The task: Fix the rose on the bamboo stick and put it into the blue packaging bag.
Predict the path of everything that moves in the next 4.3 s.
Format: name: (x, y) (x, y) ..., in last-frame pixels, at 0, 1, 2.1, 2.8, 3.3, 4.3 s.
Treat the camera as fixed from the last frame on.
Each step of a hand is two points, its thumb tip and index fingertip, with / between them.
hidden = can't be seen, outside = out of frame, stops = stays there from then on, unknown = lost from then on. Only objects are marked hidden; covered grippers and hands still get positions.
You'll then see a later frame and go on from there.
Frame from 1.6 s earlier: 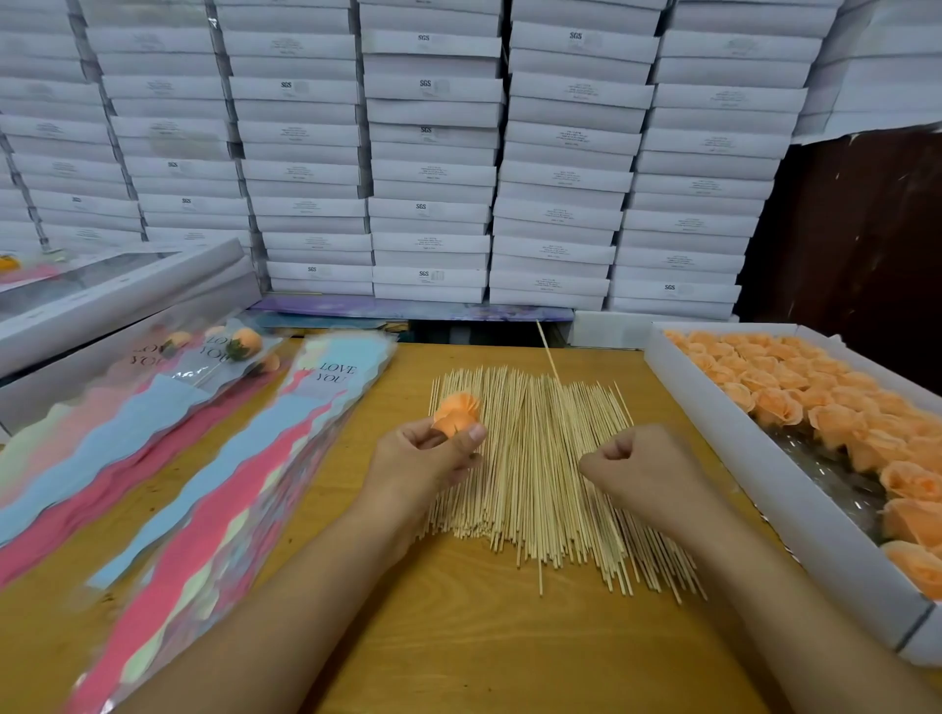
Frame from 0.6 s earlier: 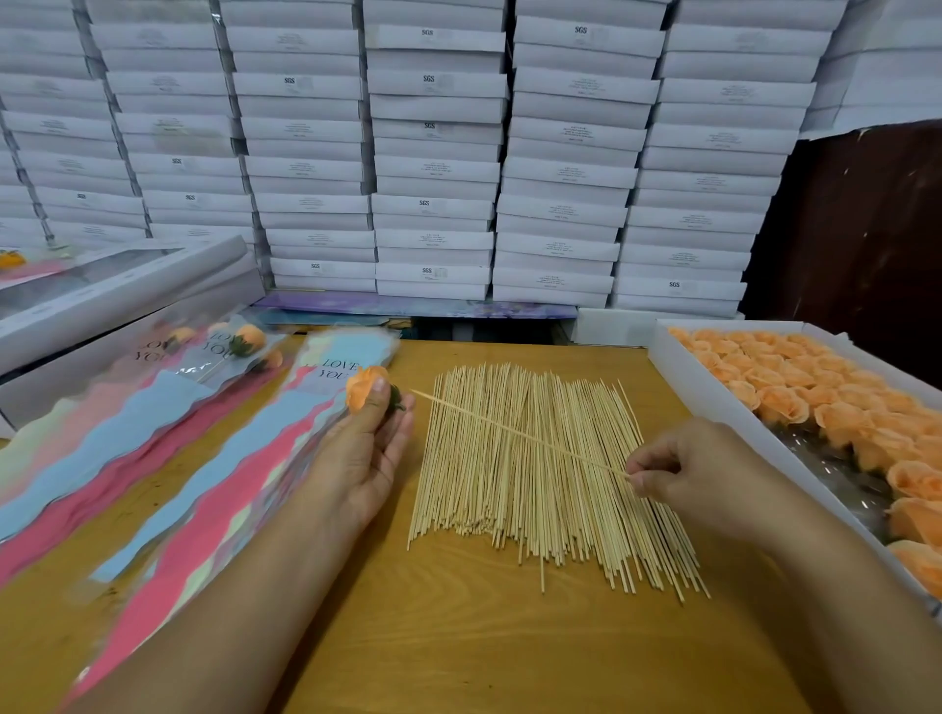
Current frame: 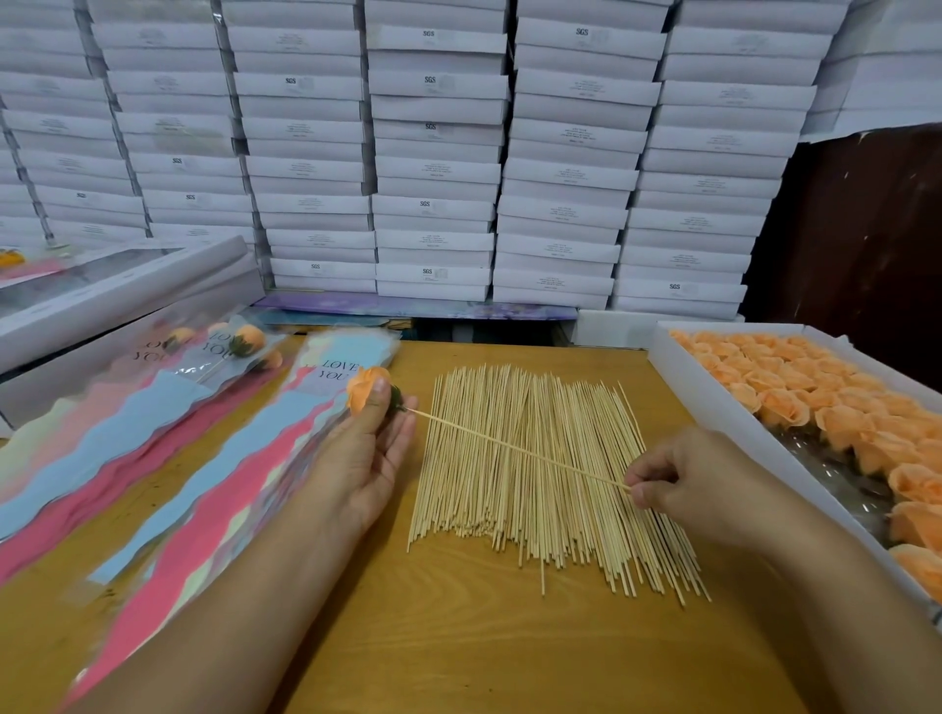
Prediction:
orange rose head: (371, 390) (368, 391) (358, 392) (360, 392) (359, 388) (533, 278)
bamboo stick: (518, 449) (512, 452) (511, 439) (510, 436) (505, 448) (556, 467)
left hand: (392, 384)/(400, 389) (390, 386)/(399, 387) (376, 389)/(382, 387) (379, 389)/(385, 389) (376, 379)/(385, 384) (413, 382)/(430, 391)
right hand: (628, 485)/(623, 496) (609, 486)/(613, 504) (581, 465)/(590, 465) (593, 453)/(598, 479) (582, 475)/(591, 507) (549, 509)/(532, 479)

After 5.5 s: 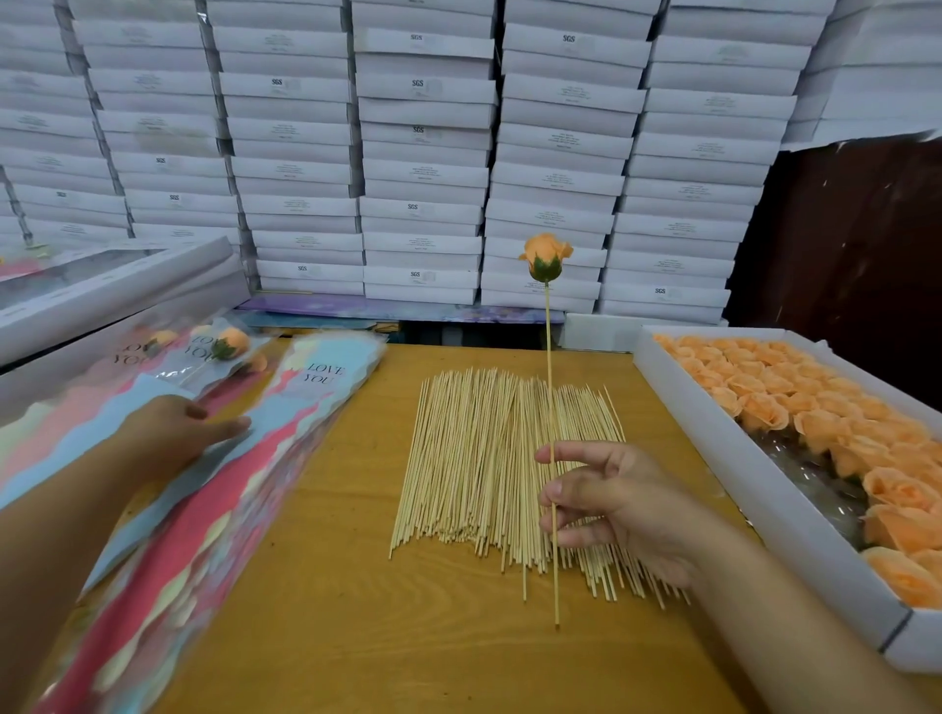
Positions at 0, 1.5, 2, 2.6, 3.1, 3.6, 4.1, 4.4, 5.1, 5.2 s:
orange rose head: (546, 256) (528, 267) (574, 267) (467, 276) (546, 253) (540, 258) (555, 246) (627, 173) (593, 149) (607, 145)
bamboo stick: (552, 449) (546, 456) (581, 442) (531, 481) (568, 445) (565, 449) (572, 436) (607, 353) (571, 329) (577, 324)
blue LOVE YOU packaging bag: (244, 433) (441, 557) (516, 584) (496, 637) (501, 669) (483, 677) (476, 685) (469, 688) stops
left hand: (255, 425)/(203, 428) (466, 497)/(458, 467) (500, 650)/(529, 603) (478, 417)/(470, 416) (493, 466)/(498, 457) (498, 469)/(504, 471) (520, 501)/(510, 487) (528, 512)/(507, 489) stops
right hand: (542, 498)/(530, 458) (539, 498)/(516, 461) (570, 469)/(552, 437) (533, 529)/(507, 491) (562, 488)/(540, 452) (556, 495)/(540, 463) (568, 483)/(547, 444) (588, 400)/(580, 368) (551, 377)/(547, 349) (555, 372)/(551, 344)

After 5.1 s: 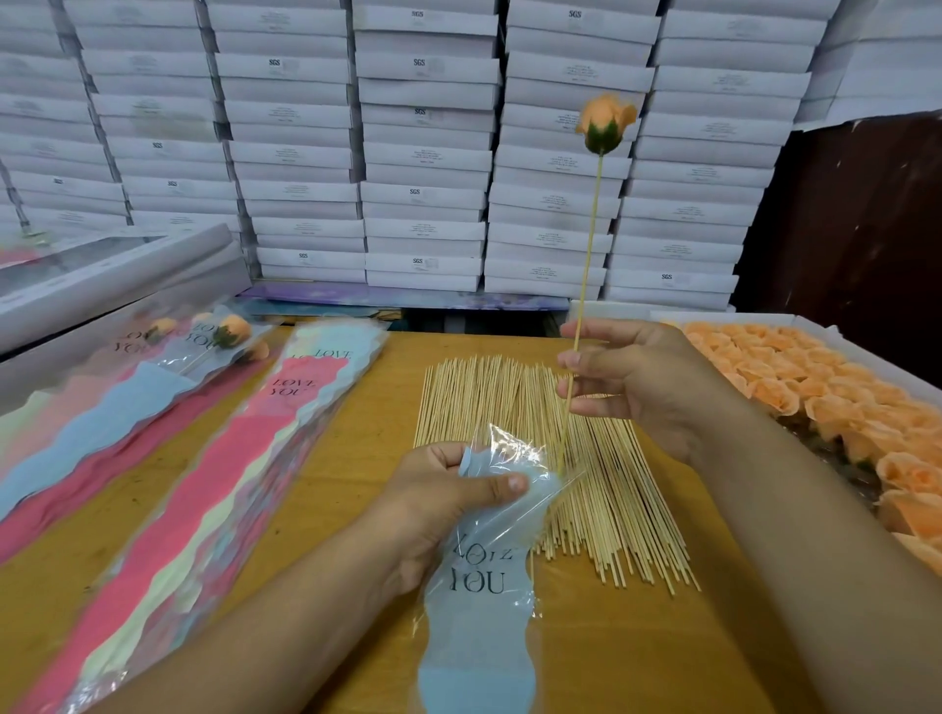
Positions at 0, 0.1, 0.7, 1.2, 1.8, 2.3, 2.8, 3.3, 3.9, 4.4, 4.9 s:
orange rose head: (605, 122) (619, 118) (592, 148) (590, 188) (560, 199) (544, 213) (555, 227) (533, 256) (544, 283) (530, 323) (536, 334)
bamboo stick: (580, 312) (586, 307) (568, 332) (545, 368) (541, 380) (524, 417) (534, 430) (522, 471) (528, 500) (525, 528) (524, 540)
left hand: (530, 492)/(514, 475) (530, 494)/(512, 476) (526, 487)/(514, 470) (528, 477)/(522, 466) (536, 492)/(523, 459) (523, 475)/(511, 436) (534, 489)/(524, 445) (526, 477)/(512, 439) (531, 481)/(520, 441) stops
right hand: (559, 361)/(555, 332) (563, 356)/(559, 328) (545, 380)/(544, 353) (519, 408)/(522, 388) (529, 353)/(529, 354) (509, 388)/(508, 388) (535, 331)/(529, 348) (516, 369)/(508, 382) (532, 339)/(524, 353) (518, 372)/(511, 391) (523, 370)/(519, 386)

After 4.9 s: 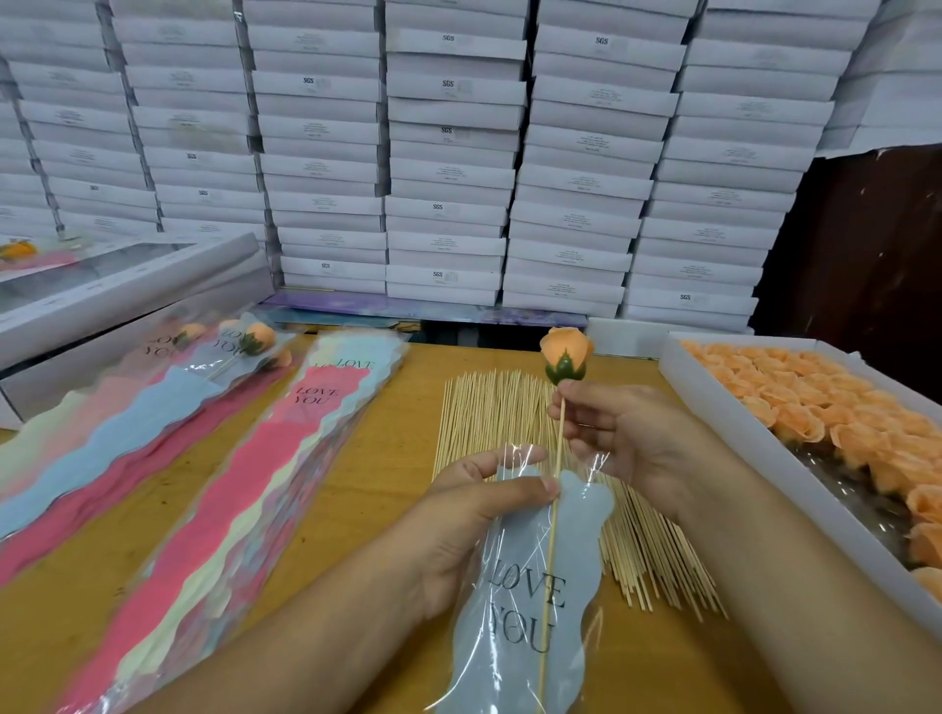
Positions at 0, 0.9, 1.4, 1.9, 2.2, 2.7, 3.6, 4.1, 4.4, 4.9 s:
orange rose head: (565, 353) (572, 383) (549, 418) (527, 435) (526, 440) (521, 447) (516, 475) (510, 497) (509, 501) (493, 533)
bamboo stick: (551, 559) (546, 581) (524, 603) (504, 615) (501, 619) (493, 620) (487, 635) (476, 645) (477, 648) (451, 664)
blue LOVE YOU packaging bag: (515, 688) (510, 688) (495, 685) (483, 681) (479, 681) (478, 679) (480, 680) (474, 680) (472, 679) (447, 681)
left hand: (562, 504)/(553, 463) (564, 511)/(551, 467) (545, 492)/(539, 458) (537, 465)/(536, 460) (536, 460)/(536, 457) (526, 451)/(518, 458) (524, 451)/(513, 454) (527, 456)/(502, 441) (522, 456)/(504, 444) (514, 458)/(505, 451)
right hand: (551, 388)/(548, 404) (563, 335)/(549, 329) (542, 391)/(521, 385) (522, 413)/(512, 406) (524, 407)/(508, 410) (542, 377)/(507, 406) (556, 381)/(511, 407) (553, 367)/(498, 406) (558, 370)/(496, 404) (526, 388)/(475, 429)

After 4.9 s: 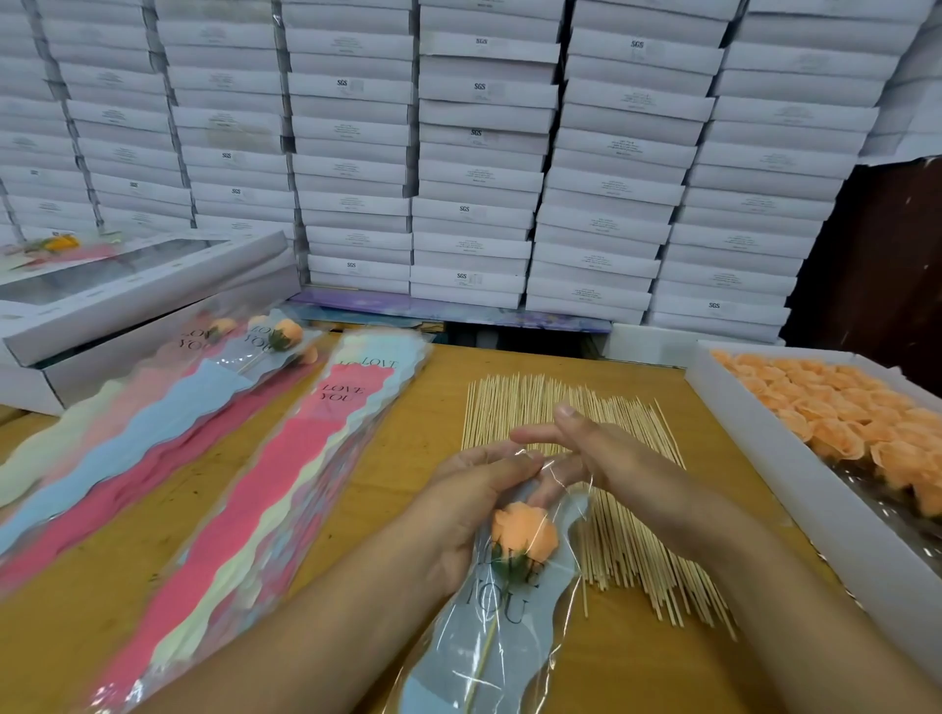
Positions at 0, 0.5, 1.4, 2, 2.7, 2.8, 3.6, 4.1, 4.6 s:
orange rose head: (523, 539) (514, 514) (603, 418) (574, 390) (596, 359) (597, 360) (607, 332) (472, 256) (231, 309)
bamboo stick: (480, 670) (504, 647) (577, 514) (565, 501) (583, 489) (583, 490) (583, 449) hidden hidden
blue LOVE YOU packaging bag: (471, 686) (497, 678) (563, 582) (570, 550) (584, 513) (583, 513) (575, 487) (371, 370) (152, 407)
left hand: (543, 464)/(532, 456) (516, 438)/(515, 435) (582, 500)/(584, 505) (584, 507)/(582, 495) (595, 547)/(601, 526) (598, 549)/(599, 527) (574, 539)/(582, 504) (371, 377)/(384, 354) (164, 415)/(143, 386)
right hand: (562, 394)/(504, 432) (571, 445)/(562, 450) (573, 454)/(564, 445) (560, 470)/(556, 474) (575, 458)/(565, 449) (575, 464)/(566, 451) (631, 404)/(600, 423) (640, 424)/(617, 430) (631, 432)/(616, 431)

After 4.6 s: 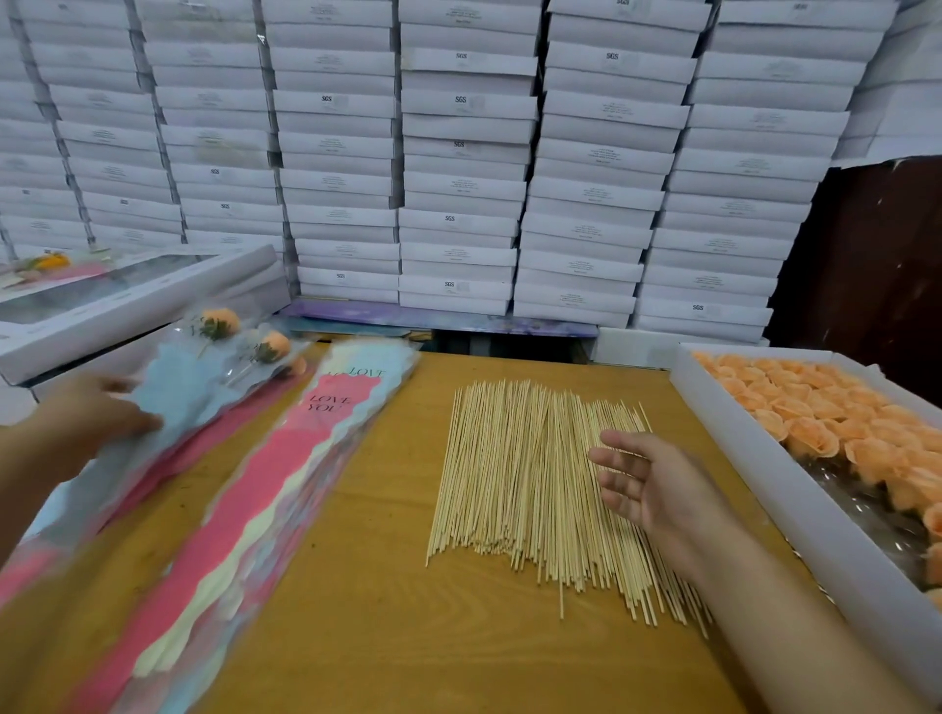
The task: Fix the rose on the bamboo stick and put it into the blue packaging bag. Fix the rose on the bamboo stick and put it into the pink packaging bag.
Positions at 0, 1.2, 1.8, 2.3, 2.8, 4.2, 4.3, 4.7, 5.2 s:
orange rose head: (935, 562) (935, 562) (935, 562) hidden hidden hidden hidden (582, 465) (517, 474)
left hand: (152, 430)/(131, 401) (382, 405)/(377, 379) (466, 451)/(465, 434) (459, 448)/(464, 435) unknown
right hand: (608, 436)/(594, 435) (602, 438)/(590, 438) (601, 447)/(582, 443) (688, 483)/(671, 486) unknown

